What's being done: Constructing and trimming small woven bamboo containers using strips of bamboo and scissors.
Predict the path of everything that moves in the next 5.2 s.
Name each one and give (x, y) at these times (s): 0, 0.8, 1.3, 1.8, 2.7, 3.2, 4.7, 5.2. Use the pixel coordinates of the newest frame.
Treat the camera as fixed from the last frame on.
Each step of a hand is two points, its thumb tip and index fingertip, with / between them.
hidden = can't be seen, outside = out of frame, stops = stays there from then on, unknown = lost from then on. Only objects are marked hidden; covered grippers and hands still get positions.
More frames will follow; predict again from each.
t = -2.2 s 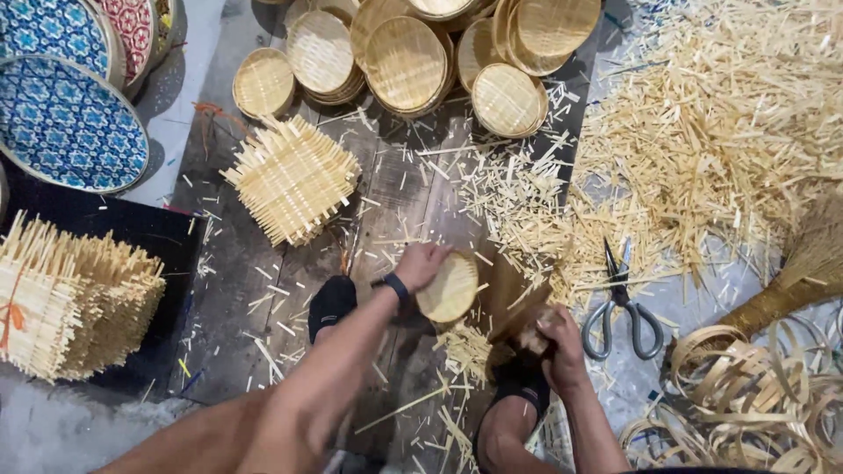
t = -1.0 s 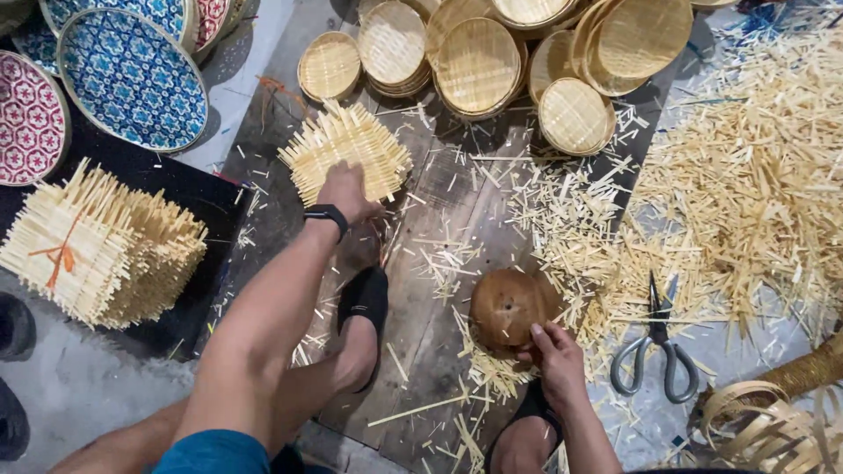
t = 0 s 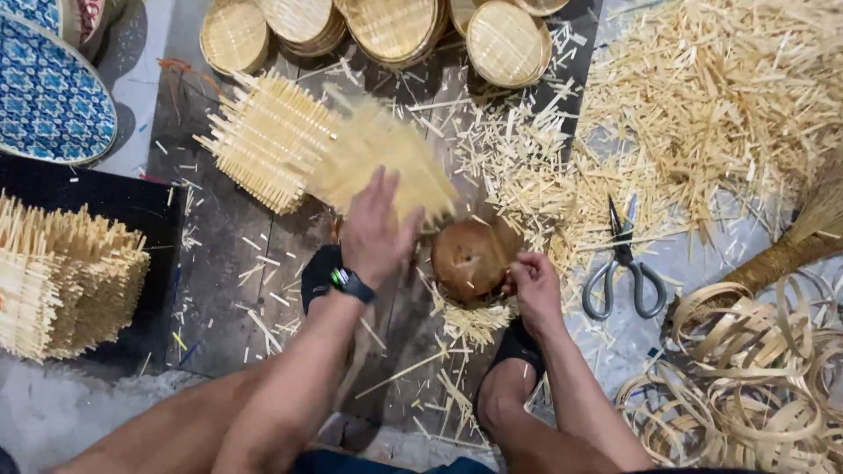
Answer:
woven bamboo mat: (382, 169) (379, 162) (396, 184) (483, 253) (475, 256) (476, 253) (476, 272) (476, 272)
curved bamboo rim strip: hidden hidden hidden hidden hidden hidden (568, 254) (530, 422)
left hand: (423, 215)/(397, 177) (385, 203)/(391, 182) (342, 175)/(337, 176) (439, 185)/(438, 184) (441, 260)/(430, 249) (465, 296)/(464, 288) (550, 239)/(546, 252) (522, 218)/(510, 282)
right hand: (513, 264)/(518, 258) (517, 265)/(513, 267) (518, 269)/(513, 272) (549, 253)/(529, 241) (506, 273)/(515, 272) (512, 270)/(524, 268) (589, 300)/(607, 259) (529, 308)/(522, 290)

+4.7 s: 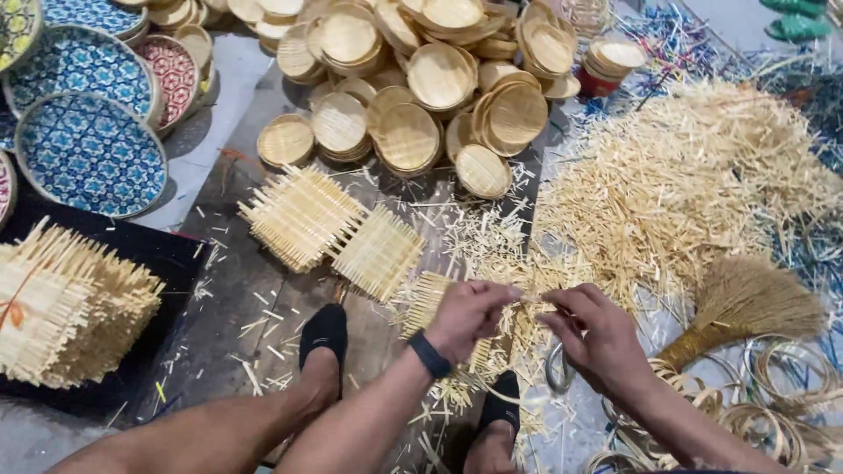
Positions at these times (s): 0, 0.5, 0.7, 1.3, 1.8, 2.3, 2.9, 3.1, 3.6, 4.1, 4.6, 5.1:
woven bamboo mat: (435, 313) (435, 313) (435, 313) (435, 313) (435, 313) (435, 313) (435, 313) (435, 313) (435, 313) (469, 313) (463, 305) (458, 330)
curved bamboo rim strip: (524, 298) (511, 431) (518, 430) (481, 374) (461, 323) (450, 323) (453, 326) (454, 327) (457, 335) (462, 335) (452, 334) (442, 349)
left hand: (510, 291)/(508, 301) (492, 275)/(486, 323) (492, 276)/(489, 319) (472, 282)/(460, 297) (434, 277)/(434, 286) (419, 309)/(414, 304) (420, 315)/(414, 310) (424, 317)/(417, 312) (438, 308)/(435, 301) (461, 298)/(464, 297) (458, 300)/(453, 302) (443, 307)/(438, 302)
right hand: (542, 324)/(550, 296) (502, 338)/(497, 323) (503, 330)/(507, 323) (532, 302)/(520, 322) (494, 312)/(493, 312) (482, 318)/(487, 311) (485, 326)/(489, 323) (487, 328)/(490, 326) (481, 331)/(490, 329) (446, 364)/(442, 372) (482, 329)/(485, 341) (502, 321)/(501, 329)

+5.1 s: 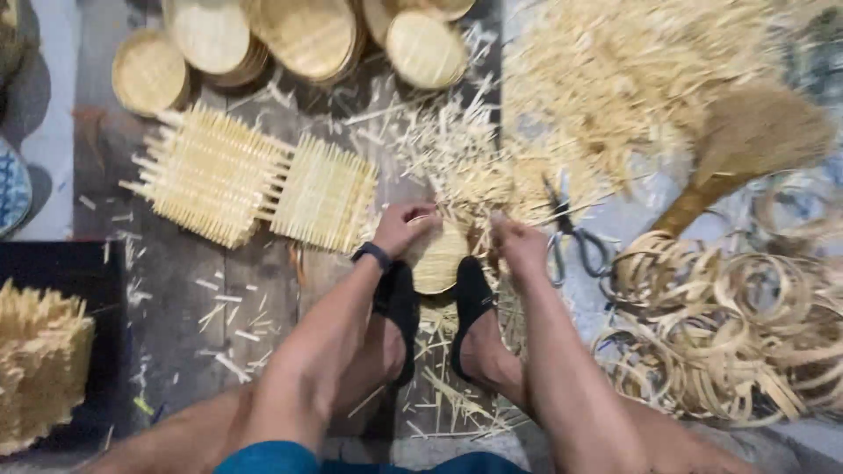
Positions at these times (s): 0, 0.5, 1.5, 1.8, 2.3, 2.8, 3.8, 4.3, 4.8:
round wooden press with block handle: hidden (457, 267) (486, 213) (484, 210) (496, 212) (501, 206) (496, 206) (499, 209) (493, 213)
woven bamboo mat: (439, 255) (455, 236) (500, 182) (496, 178) (509, 177) (513, 170) (507, 168) (512, 172) (506, 175)
large metal scissors: (566, 229) (580, 239) (521, 237) (530, 233) (518, 228) stops
left hand: (431, 212)/(425, 206) (428, 297)/(436, 289) (478, 255)/(453, 201) (466, 247)/(449, 201) (459, 252)/(471, 207) (481, 248)/(452, 203) (473, 254)/(454, 206) (456, 258)/(472, 216) (473, 257)/(482, 226)
right hand: (500, 216)/(500, 224) (580, 273)/(594, 266) (521, 267)/(544, 248) (539, 257)/(554, 242) (521, 255)/(546, 235) (522, 252)/(544, 236) (530, 244)/(543, 233) stops

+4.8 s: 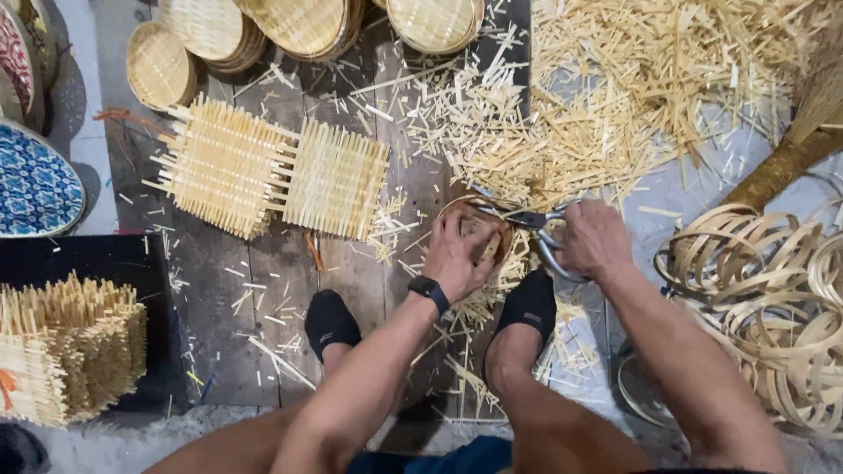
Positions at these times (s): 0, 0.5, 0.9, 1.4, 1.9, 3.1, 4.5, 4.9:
round wooden press with block handle: (476, 234) (477, 239) (481, 238) (476, 251) (476, 251) (543, 264) hidden hidden
woven bamboo mat: (469, 205) (474, 212) hidden hidden hidden (435, 187) hidden hidden
woven bamboo mat: (336, 179) (336, 179) (336, 179) (336, 179) (336, 179) (336, 179) (449, 231) (466, 234)
curved bamboo rim strip: hidden hidden hidden (478, 256) (479, 240) (435, 187) hidden hidden
large metal scissors: (536, 221) (543, 222) (623, 201) (632, 201) stops
left hand: (488, 258)/(496, 223) (477, 271)/(498, 249) (479, 244)/(464, 191) (475, 220)/(473, 213) (450, 254)/(453, 249) (406, 157)/(410, 153) (416, 221)/(409, 207) (429, 227)/(424, 212)
right hand: (552, 237)/(579, 218) (562, 233)/(579, 214) (598, 232)/(649, 224) (503, 245)/(505, 244) (506, 246)/(511, 258) (577, 245)/(562, 245) (538, 219)/(519, 220) (504, 241)/(513, 231)

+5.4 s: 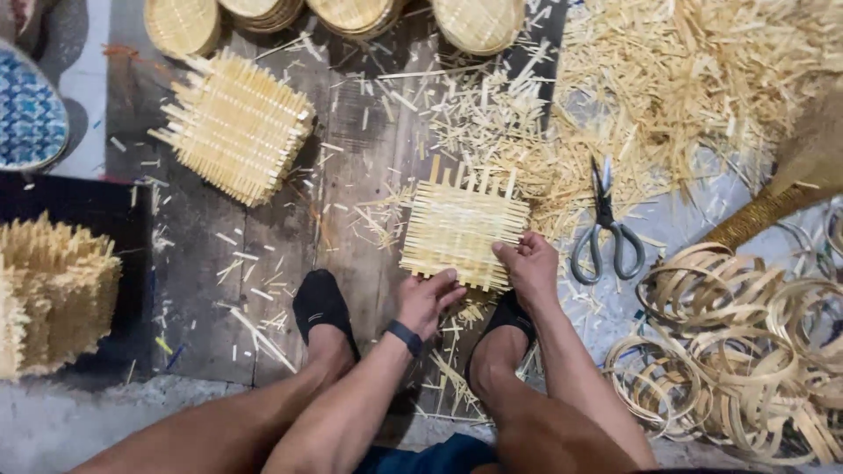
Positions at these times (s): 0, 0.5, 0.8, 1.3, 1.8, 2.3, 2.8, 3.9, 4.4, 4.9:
woven bamboo mat: (464, 234) (478, 225) (479, 232) stops
curved bamboo rim strip: hidden hidden (688, 388) (649, 261) (540, 273) (508, 370) (511, 326) (480, 234) (474, 236) (480, 229)
left hand: (447, 272)/(446, 269) (452, 265)/(447, 263) (486, 302)/(488, 305) (538, 243)/(559, 238) (519, 245)/(514, 221) (521, 171)/(524, 250) (475, 170)/(486, 232) (441, 216)/(439, 209) (436, 217)/(429, 213) (442, 210)/(435, 206)
right hand: (497, 244)/(504, 235) (606, 298)/(622, 294) (746, 390)/(769, 383) (650, 297)/(637, 293) (530, 309)/(572, 282) (511, 275)/(511, 263) (536, 237)/(532, 227) (520, 232)/(525, 231) stops

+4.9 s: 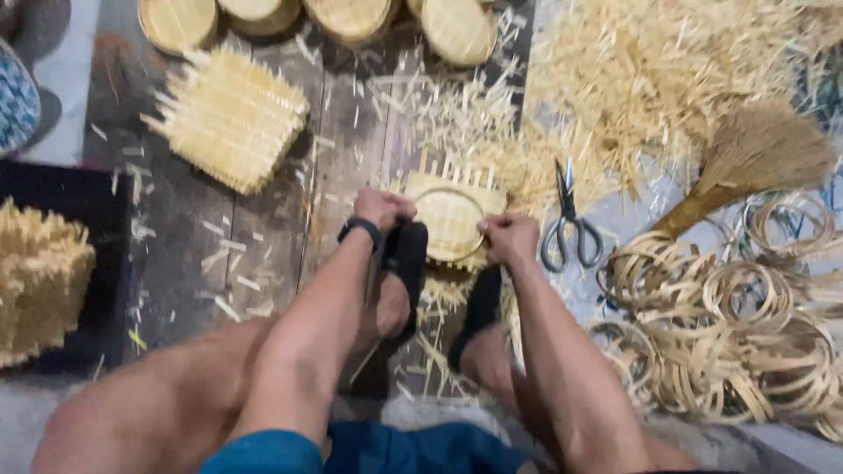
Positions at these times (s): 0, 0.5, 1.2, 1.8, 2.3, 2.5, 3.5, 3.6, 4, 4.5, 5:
woven bamboo mat: (450, 220) (461, 212) (455, 231) (462, 231) (463, 246) (460, 249) (466, 170) (468, 161) (472, 165) stops
curved bamboo rim strip: (448, 224) (456, 221) (449, 244) (452, 235) (449, 238) (441, 238) hidden hidden hidden hidden hidden
large metal scissors: (569, 219) (569, 219) (569, 219) (569, 219) (569, 219) (569, 219) (546, 250) (538, 237) (501, 224) (515, 221) (512, 221)
left hand: (412, 207)/(405, 203) (458, 186)/(459, 180) (455, 190)/(447, 194) (458, 190)/(440, 182) (476, 204)/(459, 206) (467, 226)/(462, 207) (449, 231)/(453, 181) (454, 228)/(446, 178) (468, 228)/(439, 191) (449, 234)/(454, 190) (467, 233)/(463, 200)
right hand: (481, 221)/(488, 221) (449, 243)/(447, 260) (478, 213)/(484, 222) (527, 213)/(525, 227) (776, 349)/(785, 336) (736, 411)/(729, 399) (523, 273)/(537, 269) (518, 268)/(532, 265) (504, 253)/(521, 240) (514, 241)/(533, 233) (511, 242)/(527, 233)

